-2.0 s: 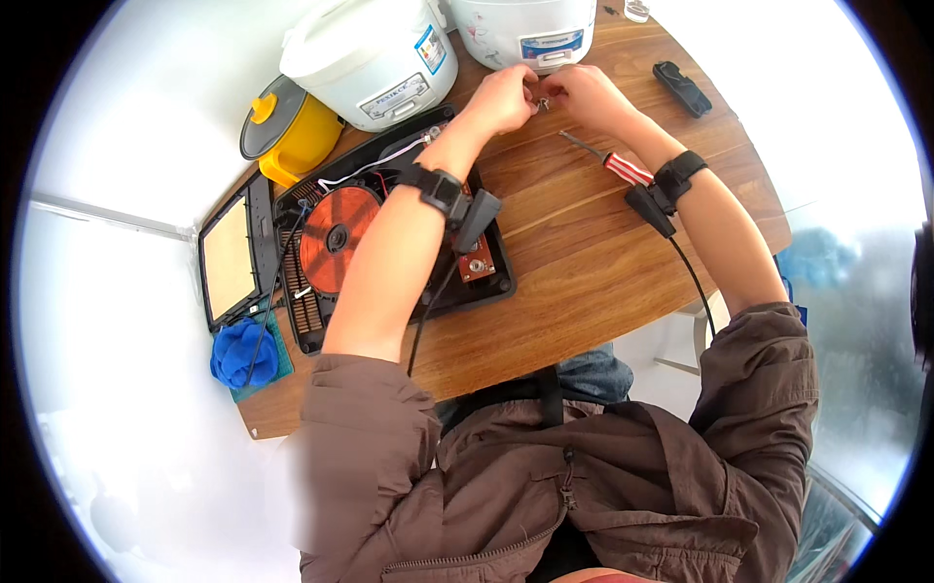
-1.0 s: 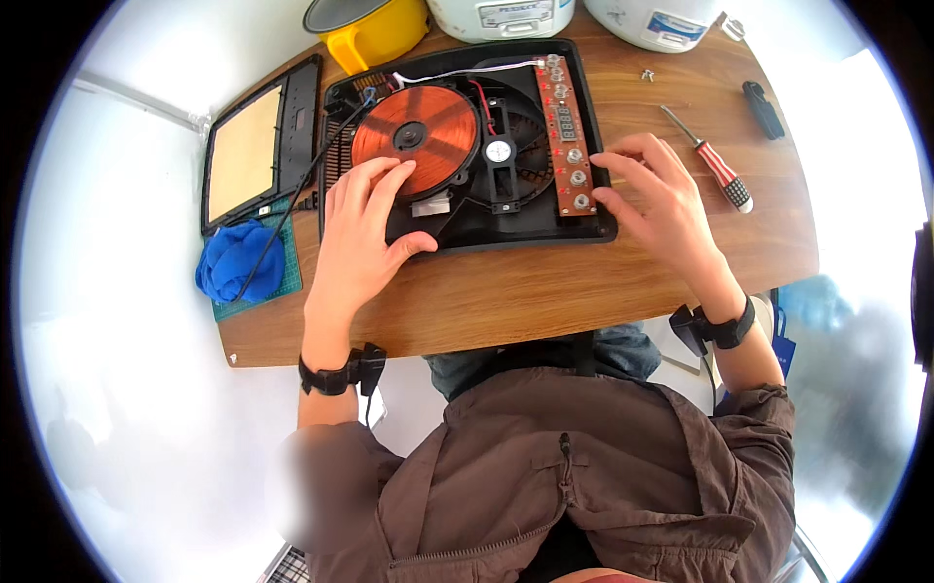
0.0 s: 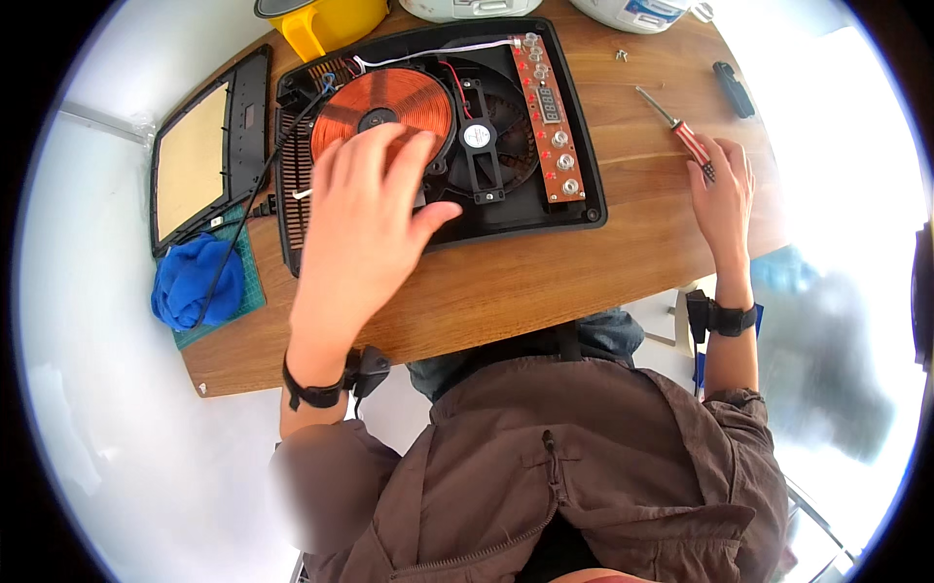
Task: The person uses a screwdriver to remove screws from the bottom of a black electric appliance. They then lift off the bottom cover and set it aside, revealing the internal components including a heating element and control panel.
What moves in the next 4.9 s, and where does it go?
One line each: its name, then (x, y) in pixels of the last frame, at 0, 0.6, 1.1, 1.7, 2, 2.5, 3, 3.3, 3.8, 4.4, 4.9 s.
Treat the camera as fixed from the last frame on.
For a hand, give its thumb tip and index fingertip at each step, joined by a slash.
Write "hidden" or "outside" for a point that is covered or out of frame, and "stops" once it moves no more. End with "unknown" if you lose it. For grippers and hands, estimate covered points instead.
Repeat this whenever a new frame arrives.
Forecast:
red and white flag-pattern screwdriver: (689, 140) (707, 134) (654, 158) (658, 145) (660, 148) (652, 147) (674, 113) (681, 106) (673, 95) (641, 24) (674, 18)
white rice cooker with blue side sticker: (470, 7) (470, 7) (470, 7) (470, 7) (470, 7) (470, 7) (470, 7) (470, 7) (470, 7) outside outside
left hand: (443, 211)/(427, 144) (560, 251)/(593, 213) (556, 249)/(598, 211) (562, 242)/(599, 201) (563, 241)/(597, 202) (562, 242)/(594, 206) (558, 239)/(596, 202) (565, 239)/(598, 203) (569, 246)/(592, 206) outside outside
right hand: (694, 168)/(697, 134) (735, 162)/(755, 141) (699, 127)/(735, 81) (704, 113)/(726, 74) (691, 120)/(736, 79) (677, 125)/(716, 79) (706, 87)/(718, 35) (720, 70)/(733, 23) (712, 52)/(722, 22) outside outside

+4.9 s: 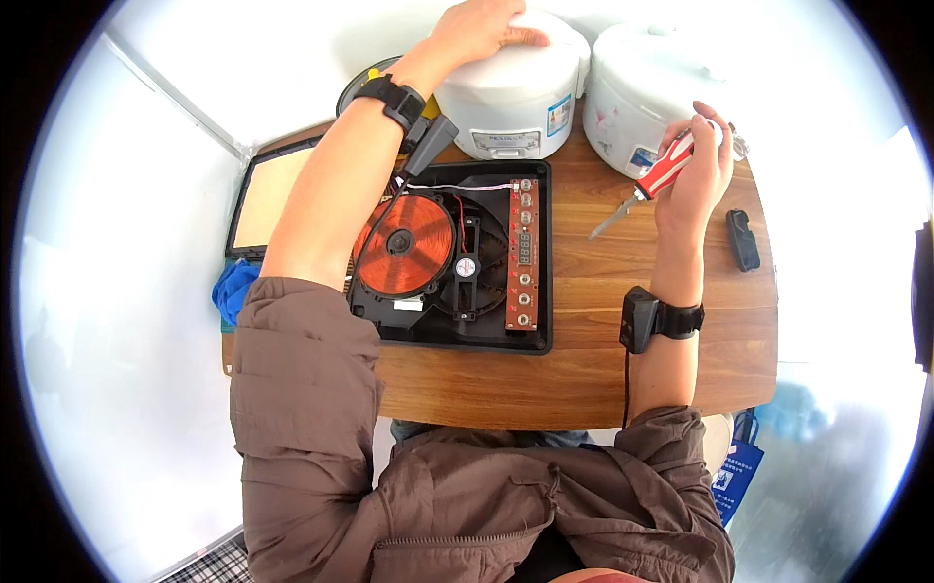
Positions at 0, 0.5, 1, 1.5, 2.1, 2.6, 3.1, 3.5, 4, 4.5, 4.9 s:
red and white flag-pattern screwdriver: (660, 175) (660, 172) (657, 177) (649, 182) (636, 186) (620, 180) (615, 183) (612, 182) (622, 182) (614, 179) (605, 184)
white rice cooker with blue side sticker: (511, 87) (486, 56) (253, 120) (243, 167) (242, 173) stops
yellow pot with glass lid: (372, 85) (372, 85) (372, 85) (372, 85) (372, 85) (387, 112) (376, 114) (348, 121) (259, 191) (218, 271) (225, 262)
left hand: (551, 40)/(510, 24) outside (225, 6)/(207, 27) (221, 130)/(210, 128) (233, 119)/(217, 108) (398, 126)/(350, 105) (367, 133)/(351, 97) (338, 134)/(328, 106) (236, 221)/(222, 194) (205, 298)/(190, 286) (211, 287)/(193, 277)
right hand: (697, 119)/(695, 104) (693, 116)/(695, 102) (685, 122)/(687, 106) (666, 126)/(667, 112) (652, 131)/(654, 114) (644, 121)/(644, 102) (632, 120)/(631, 102) (625, 123)/(628, 105) (633, 121)/(635, 104) (624, 120)/(625, 103) (616, 120)/(616, 102)

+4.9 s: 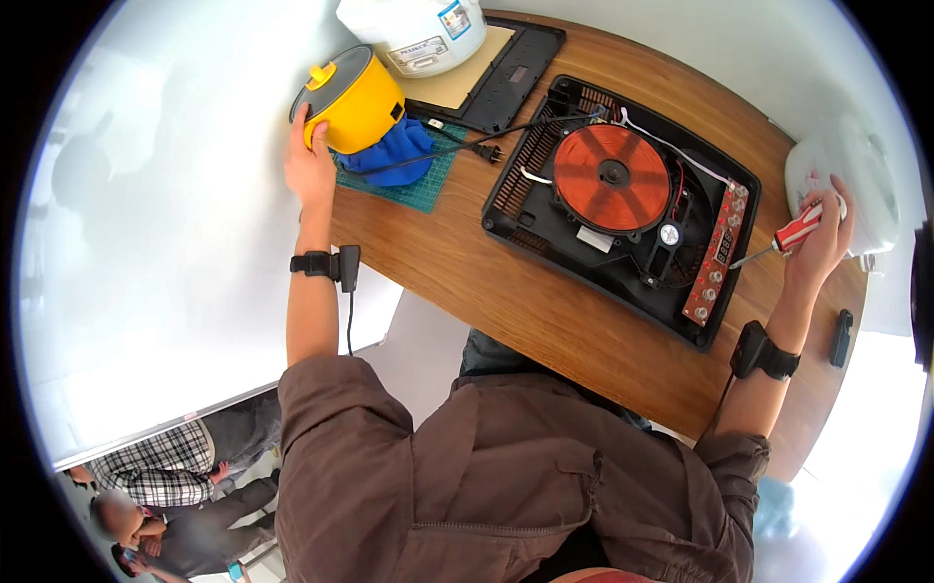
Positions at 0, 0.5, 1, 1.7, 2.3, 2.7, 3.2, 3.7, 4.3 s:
red and white flag-pattern screwdriver: (792, 232) (806, 232) (814, 249) (781, 265) (757, 292) (754, 299) (748, 305) stops
open black induction cooker with copper coil: (628, 210) (628, 210) (629, 206) (640, 184) (644, 192) (644, 189) (645, 191) (646, 192) hidden
left hand: (325, 122)/(306, 104) (473, 116)/(461, 77) (626, 314)/(678, 278) (642, 284)/(682, 258) stops
right hand: (829, 192)/(831, 176) (850, 202)/(856, 185) (860, 223)/(871, 205) (838, 259)/(848, 244) (802, 262)/(810, 260) (799, 269)/(807, 266) (796, 287)/(804, 283) (786, 280)/(794, 274) (772, 289)/(800, 283)

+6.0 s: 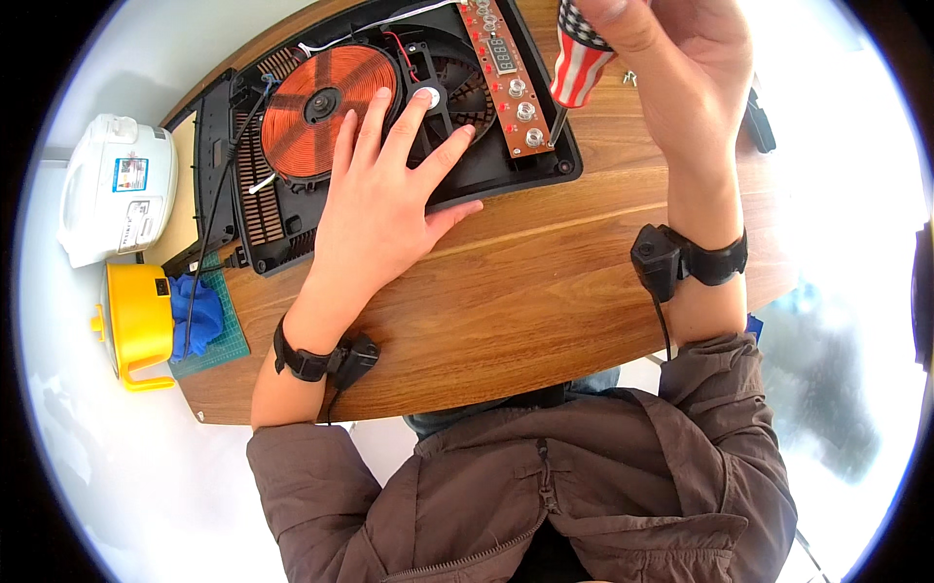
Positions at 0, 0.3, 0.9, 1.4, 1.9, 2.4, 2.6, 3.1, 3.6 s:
red and white flag-pattern screwdriver: (578, 70) (581, 68) (591, 59) (591, 59) (605, 66) (653, 68) (677, 74) (805, 72) (816, 84)
open black induction cooker with copper coil: (401, 124) (402, 123) (404, 120) (406, 122) (404, 120) (411, 112) (408, 115) (414, 101) (414, 101)
small silver screw: (552, 146) (553, 145) (553, 144) (554, 145) (549, 143) hidden hidden hidden (628, 116)

